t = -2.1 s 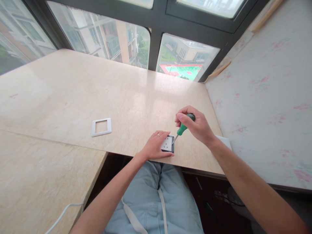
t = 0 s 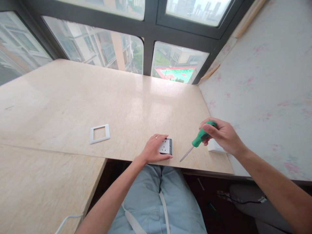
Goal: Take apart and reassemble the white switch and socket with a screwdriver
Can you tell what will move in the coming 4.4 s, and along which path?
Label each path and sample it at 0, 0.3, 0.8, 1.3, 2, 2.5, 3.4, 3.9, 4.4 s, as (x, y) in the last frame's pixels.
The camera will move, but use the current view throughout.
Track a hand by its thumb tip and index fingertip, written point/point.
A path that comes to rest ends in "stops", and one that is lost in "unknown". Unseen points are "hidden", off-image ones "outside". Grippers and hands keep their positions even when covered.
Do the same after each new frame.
green-handled screwdriver: (198, 140) (193, 138) (188, 135) (187, 132) (180, 132) stops
right hand: (201, 125)/(201, 130) (194, 132)/(197, 132) (187, 130)/(190, 130) (182, 133)/(182, 124) (181, 130)/(176, 129) (180, 131)/(174, 128) (178, 131)/(176, 123) (181, 134)/(176, 128) (182, 136)/(175, 131)

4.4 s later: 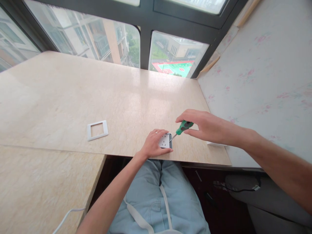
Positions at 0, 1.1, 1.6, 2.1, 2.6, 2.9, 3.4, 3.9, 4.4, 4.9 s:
green-handled screwdriver: (181, 129) (196, 128) (176, 138) (193, 144) (192, 146) (190, 147) (189, 145) (177, 134) (181, 134) (185, 134)
right hand: (183, 130)/(176, 125) (188, 123)/(187, 117) (171, 140)/(171, 141) (171, 140)/(173, 140) (171, 141)/(172, 139) (170, 140)/(171, 138) (169, 137)/(169, 135) (172, 136)/(169, 136) (168, 134)/(166, 137) (169, 137)/(167, 135)

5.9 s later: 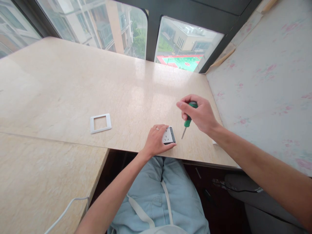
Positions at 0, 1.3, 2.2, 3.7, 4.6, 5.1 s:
green-handled screwdriver: (188, 121) (187, 119) (184, 119) (195, 156) (190, 135) (197, 141)
right hand: (176, 105)/(180, 108) (186, 98)/(189, 103) (180, 98)/(184, 104) (198, 162)/(197, 155) (186, 138)/(184, 136) (201, 141)/(191, 140)

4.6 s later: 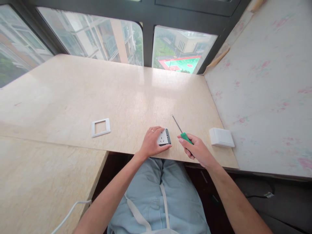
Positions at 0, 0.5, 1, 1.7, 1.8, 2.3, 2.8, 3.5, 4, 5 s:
green-handled screwdriver: (184, 136) (189, 141) (188, 143) (186, 146) (186, 148) (186, 152) (184, 143) (184, 154) stops
left hand: (171, 146)/(166, 130) (171, 146)/(166, 130) (171, 146)/(166, 130) (171, 145)/(166, 130) (171, 145)/(166, 130) (171, 145)/(166, 131) (170, 144)/(166, 130) (169, 142)/(167, 133) (168, 134)/(166, 132) (165, 133)/(166, 131)
right hand: (179, 140)/(178, 138) (193, 142)/(184, 141) unknown

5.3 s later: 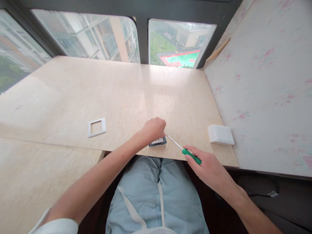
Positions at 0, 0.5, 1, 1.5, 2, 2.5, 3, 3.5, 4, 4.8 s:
green-handled screwdriver: (186, 152) (190, 150) (187, 150) (183, 147) (173, 129) (161, 135) (159, 139) (159, 143) (160, 143) (163, 144)
left hand: (160, 132)/(162, 132) (167, 139)/(167, 141) (166, 138)/(166, 141) (162, 136)/(162, 139) (162, 148)/(158, 125) (159, 148)/(157, 126) (160, 148)/(157, 128) stops
right hand: (188, 154)/(181, 152) (191, 153)/(187, 148) (187, 153)/(184, 148) (182, 150)/(181, 145) (168, 134)/(172, 134) (167, 133)/(165, 134) (164, 132)/(165, 137) (162, 137)/(165, 142) (163, 137)/(165, 142) (165, 139)/(165, 141)

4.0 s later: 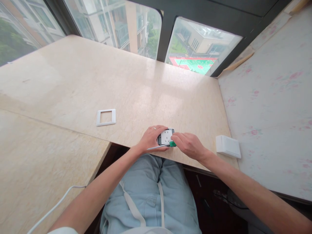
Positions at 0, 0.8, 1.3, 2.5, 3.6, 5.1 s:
green-handled screwdriver: (171, 144) (174, 146) (176, 146) (178, 132) (177, 138) (212, 139)
white socket with dark gray frame: (166, 138) (165, 138) (164, 138) (169, 132) (171, 128) (174, 135)
right hand: (175, 138)/(176, 144) (177, 141)/(175, 143) (177, 141)/(174, 142) (174, 136)/(176, 137) (171, 150)/(170, 127) (215, 143)/(216, 134)

